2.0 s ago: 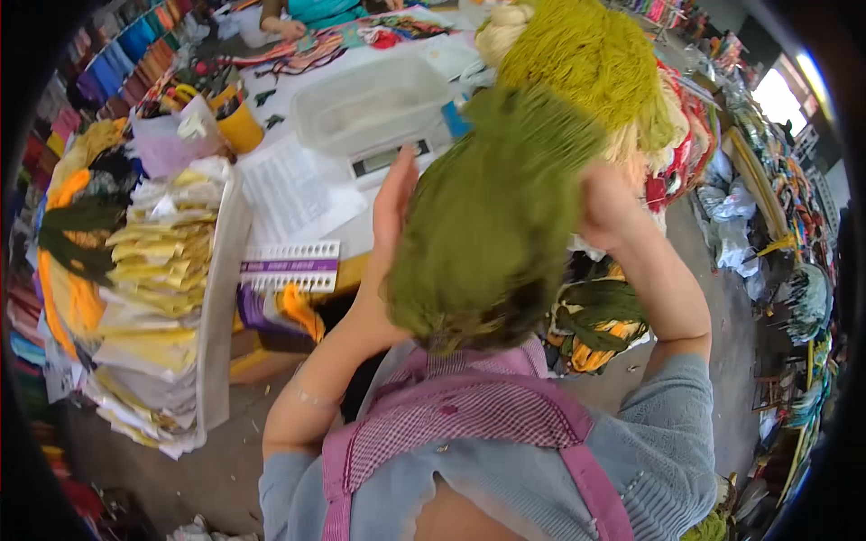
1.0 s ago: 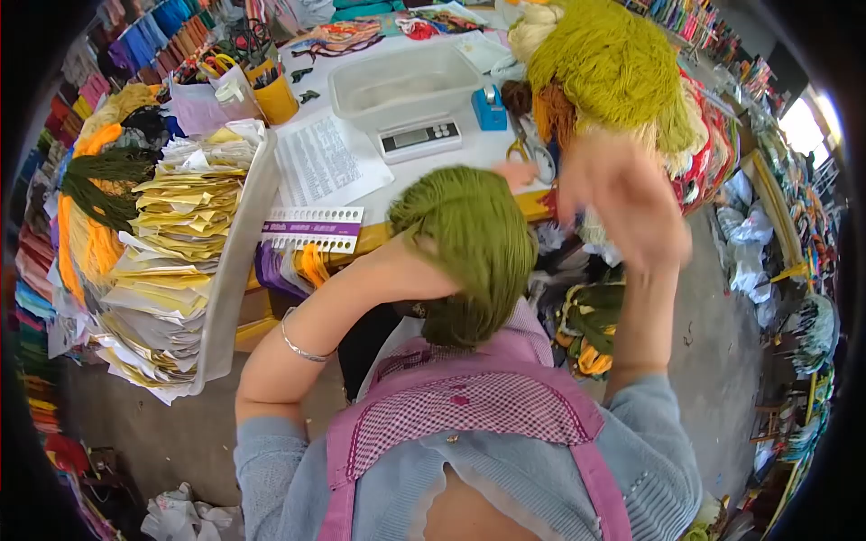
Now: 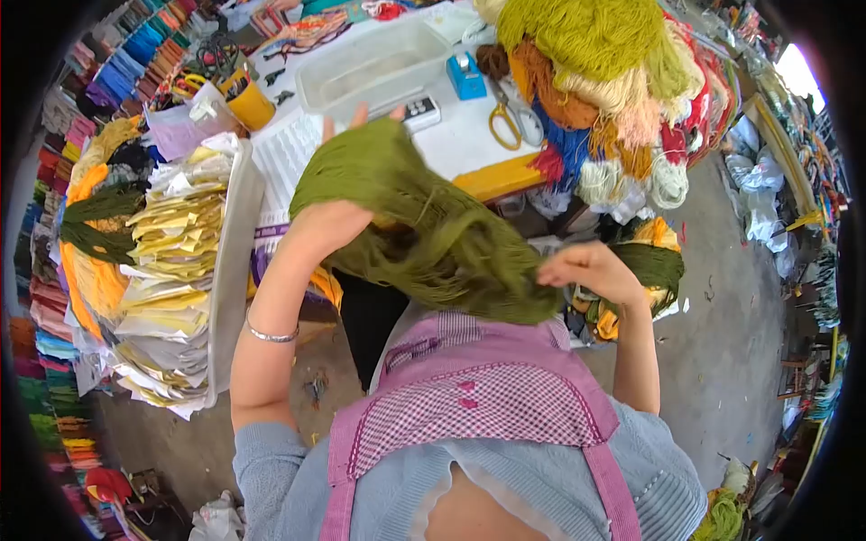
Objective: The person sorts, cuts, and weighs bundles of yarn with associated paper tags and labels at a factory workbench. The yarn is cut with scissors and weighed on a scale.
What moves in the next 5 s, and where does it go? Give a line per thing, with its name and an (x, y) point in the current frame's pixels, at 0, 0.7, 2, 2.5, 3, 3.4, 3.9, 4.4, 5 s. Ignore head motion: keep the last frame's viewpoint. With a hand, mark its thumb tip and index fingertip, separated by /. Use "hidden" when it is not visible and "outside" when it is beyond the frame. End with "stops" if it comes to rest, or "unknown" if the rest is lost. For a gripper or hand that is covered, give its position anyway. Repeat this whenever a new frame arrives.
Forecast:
large olive green yarn hank: (426, 230) (372, 221) (380, 236) (497, 169) (389, 205) (374, 197) (379, 200) (506, 168) (405, 201)
yellow and grey handled scissors: (510, 115) (504, 114) (474, 166) (697, 97) (605, 175) (445, 237) (474, 191) (670, 120) (631, 176)
left hand: (397, 184)/(406, 130) (367, 269)/(361, 124) (325, 147)/(363, 115) (440, 193)/(414, 134) (237, 173)/(288, 114) (282, 157)/(343, 108) (299, 154)/(365, 113) (501, 227)/(472, 147) (238, 150)/(267, 103)
right hand: (557, 272)/(544, 268) (508, 128)/(519, 121) (469, 258)/(460, 177) (661, 134)/(639, 96) (557, 223)/(576, 179) (495, 261)/(465, 274) (491, 245)/(474, 226) (613, 151)/(609, 116) (593, 203)/(626, 162)

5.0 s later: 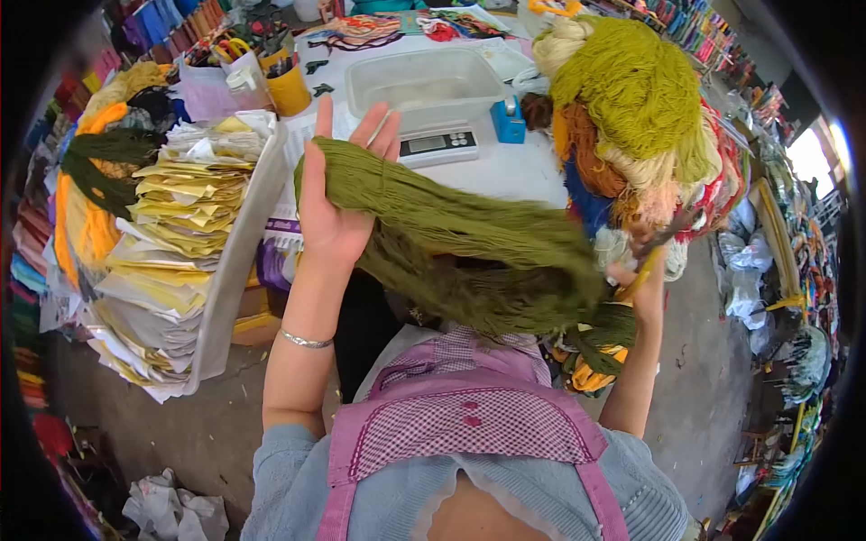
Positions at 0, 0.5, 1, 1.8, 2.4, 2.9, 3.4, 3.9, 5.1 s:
large olive green yarn hank: (460, 237) (425, 218) (419, 219) (443, 248) (454, 269) (465, 284) (464, 285) (461, 287) (387, 296)
yellow and grey handled scissors: (645, 250) (482, 288) (453, 243) (478, 253) (535, 261) (530, 329) (510, 324) (553, 194) (532, 163)
left hand: (307, 137)/(338, 96) (417, 99)/(423, 106) (421, 209)/(447, 195) (475, 254)/(487, 258) (486, 256)/(484, 248) (489, 292)/(485, 277) (486, 294)/(484, 277) (480, 311)/(485, 281) (452, 342)/(420, 328)
right hand: (607, 268)/(643, 236) (537, 279)/(440, 334) (471, 246)/(423, 278) (497, 250)/(457, 283) (548, 271)/(530, 310) (559, 332)/(538, 368) (537, 323)/(530, 355) (538, 204)/(575, 214) (416, 252)/(390, 236)

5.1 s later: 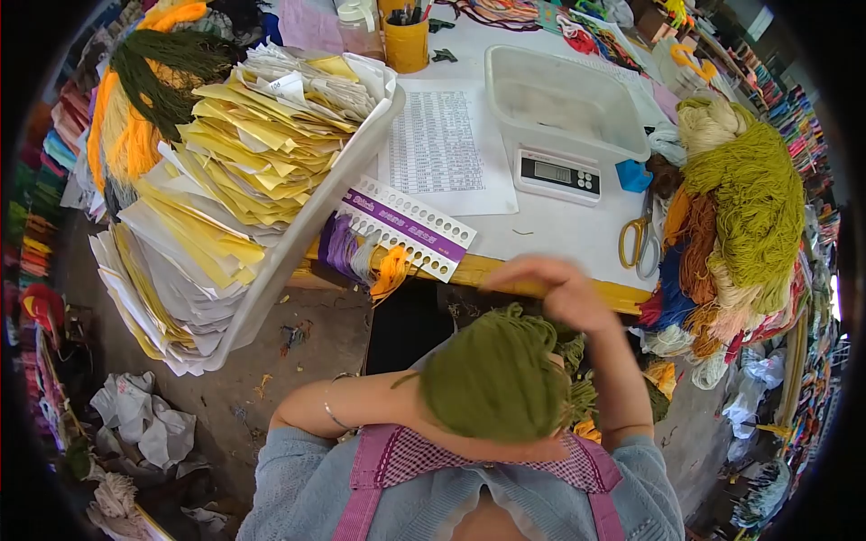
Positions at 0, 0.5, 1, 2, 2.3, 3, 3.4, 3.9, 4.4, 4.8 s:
large olive green yarn hank: (498, 376) (369, 397) (277, 412) (434, 470) (478, 391) (478, 363) (498, 376) (458, 360) (466, 363) (452, 375)
left hand: (549, 449)/(525, 427) (144, 452)/(177, 445) unknown
right hand: (528, 317)/(503, 285) (522, 410)/(497, 383) (379, 377)/(354, 330) (625, 419)/(617, 408) (559, 360)/(554, 389) (535, 343)/(522, 357) (580, 392)/(582, 372) (550, 380)/(545, 361) (561, 366)/(565, 363) (535, 365)/(537, 358)

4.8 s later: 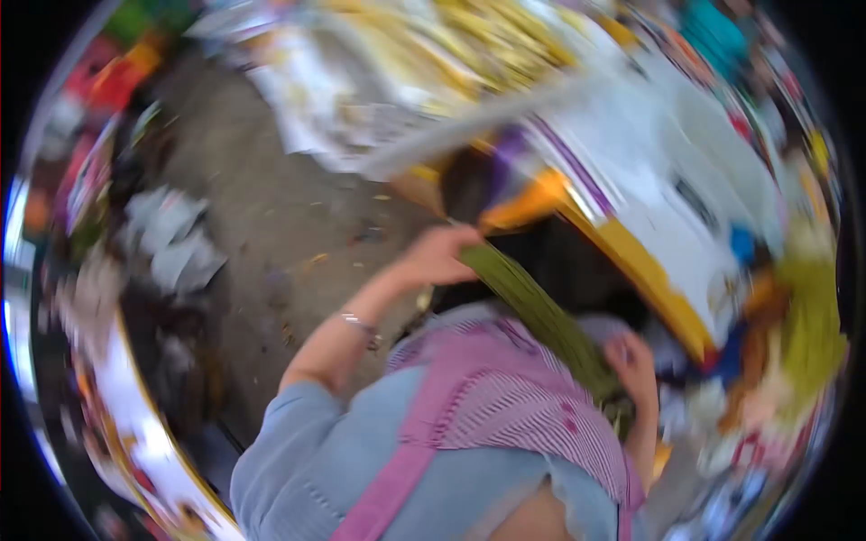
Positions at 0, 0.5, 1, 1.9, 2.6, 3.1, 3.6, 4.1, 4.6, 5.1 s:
large olive green yarn hank: (541, 318) (524, 293) (557, 317) (513, 310) (509, 312) (510, 310) (547, 329) stops
single olive green yarn strand: hidden hidden hidden hidden hidden hidden hidden (718, 287) (714, 244) (708, 273)
left hand: (478, 270)/(479, 247) (441, 229)/(449, 216) (470, 239)/(470, 229) (469, 256)/(461, 243) (467, 264)/(456, 250) (466, 265)/(453, 252) (527, 329)/(555, 260) (616, 174)/(614, 202) (596, 159)/(599, 182) (540, 186)/(550, 185)
right hand: (607, 352)/(611, 348) (588, 319)/(593, 307) (644, 393)/(657, 375) (538, 293)/(535, 295) (529, 288)/(525, 279) (526, 285)/(528, 285) (538, 291)/(542, 290) (768, 185)/(766, 188) (814, 248)/(825, 259) unknown

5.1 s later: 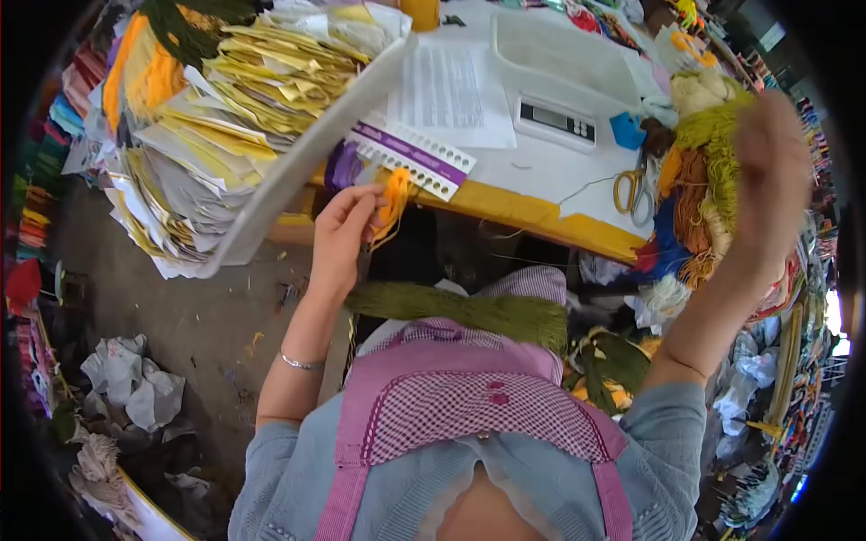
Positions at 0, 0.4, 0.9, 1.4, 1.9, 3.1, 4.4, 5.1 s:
large olive green yarn hank: (460, 311) (460, 311) (460, 311) (460, 311) (460, 311) (453, 305) (485, 279) (457, 301)
single olive green yarn strand: (568, 200) (461, 204) (435, 192) (436, 196) (453, 194) hidden hidden hidden
left hand: (370, 198)/(382, 189) (420, 207)/(429, 196) (428, 198)/(435, 192) (426, 199)/(431, 202) (456, 197)/(462, 191) (304, 294)/(306, 289) (436, 289)/(440, 290) (376, 312)/(374, 306)
right hand: (771, 109)/(753, 118) (462, 176)/(460, 177) (443, 199)/(445, 188) (443, 200)/(444, 189) (443, 205)/(444, 164) (425, 304)/(410, 272) (564, 287)/(550, 275) (536, 310)/(528, 298)

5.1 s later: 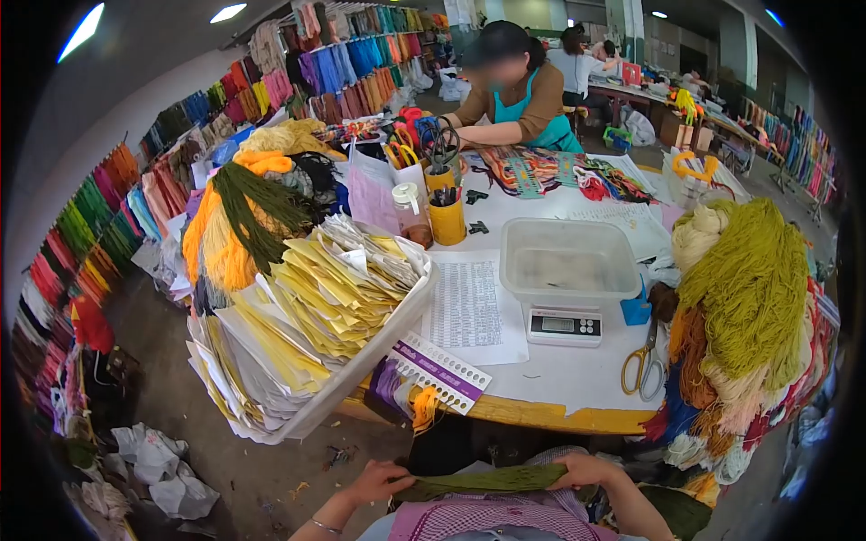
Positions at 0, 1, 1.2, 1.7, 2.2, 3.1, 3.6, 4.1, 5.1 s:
large olive green yarn hank: (484, 481) (475, 489) (474, 489) (496, 476) (525, 484) (499, 471) (499, 471) (499, 471) (510, 484)
thin olive green yarn bundle: hidden hidden hidden hidden hidden hidden (523, 129) (487, 254) hidden
left hand: (409, 489)/(408, 483) (391, 490)/(391, 484) (378, 474)/(375, 472) (437, 484)/(434, 449) (482, 483)/(482, 472) (470, 399)/(458, 405) (465, 395)/(451, 404) (471, 406)/(451, 363) (418, 472)/(411, 463)
right hand: (546, 489)/(542, 479) (544, 510)/(546, 499) (548, 507)/(551, 497) (535, 487)/(534, 480) (574, 510)/(570, 493) (557, 215)/(555, 200) (538, 57)/(516, 67) (675, 139)/(653, 134) (597, 493)/(591, 488)

